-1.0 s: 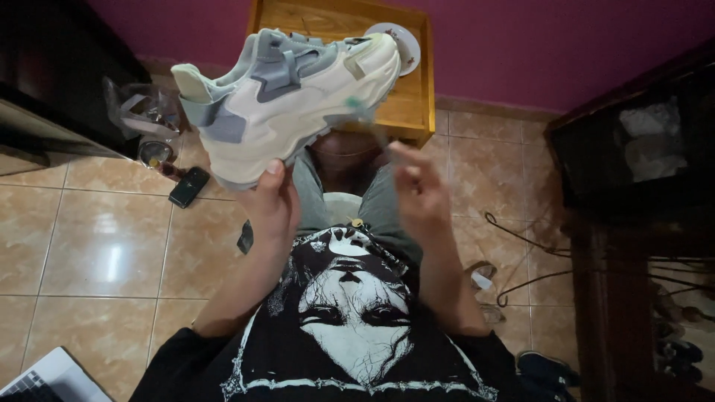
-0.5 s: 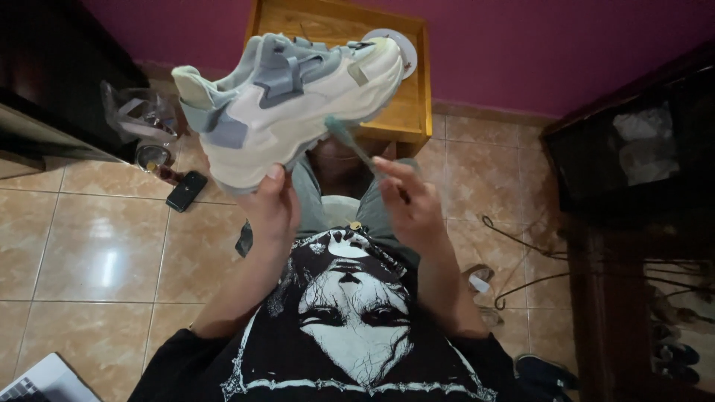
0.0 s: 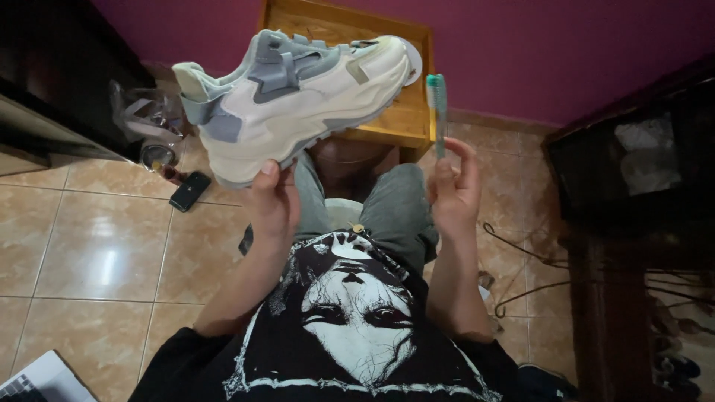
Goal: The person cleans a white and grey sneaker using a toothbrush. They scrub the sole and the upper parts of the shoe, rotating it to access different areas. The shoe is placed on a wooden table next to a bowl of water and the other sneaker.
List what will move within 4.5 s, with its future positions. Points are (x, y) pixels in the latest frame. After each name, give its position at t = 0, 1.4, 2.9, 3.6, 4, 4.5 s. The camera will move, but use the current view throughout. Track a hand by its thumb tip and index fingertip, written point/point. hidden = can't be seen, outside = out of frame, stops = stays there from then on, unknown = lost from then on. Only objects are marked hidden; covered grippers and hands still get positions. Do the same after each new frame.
white and grey sneaker: (286, 103) (290, 105) (315, 124) (237, 93) (234, 100) (231, 95)
toothbrush with green bristles: (440, 118) (388, 130) (361, 182) (442, 122) (418, 136) (409, 164)
left hand: (271, 164)/(256, 136) (284, 156)/(243, 125) (346, 167)/(282, 149) (273, 137)/(179, 124) (259, 123)/(182, 125) (255, 128)/(183, 135)
right hand: (445, 161)/(447, 141) (388, 174)/(389, 158) (387, 199)/(377, 185) (453, 158)/(440, 150) (430, 161)/(423, 162) (408, 182)/(410, 186)

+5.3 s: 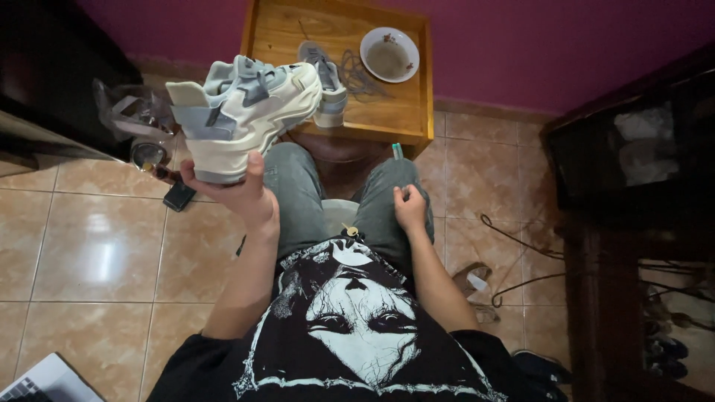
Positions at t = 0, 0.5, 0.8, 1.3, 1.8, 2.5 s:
white and grey sneaker: (240, 115) (243, 123) (250, 122) (268, 93) (259, 93) (267, 93)
toothbrush with green bristles: (401, 169) (403, 168) (401, 166) (401, 173) (395, 181) (391, 180)
left hand: (265, 140)/(195, 152) (268, 141)/(206, 154) (274, 133)/(222, 144) (295, 108)/(251, 116) (287, 126)/(241, 126) (287, 224)/(273, 199)
right hand: (398, 186)/(402, 198) (400, 186)/(403, 196) (400, 187)/(403, 196) (400, 194)/(403, 202) (394, 203)/(398, 210) (396, 201)/(403, 199)

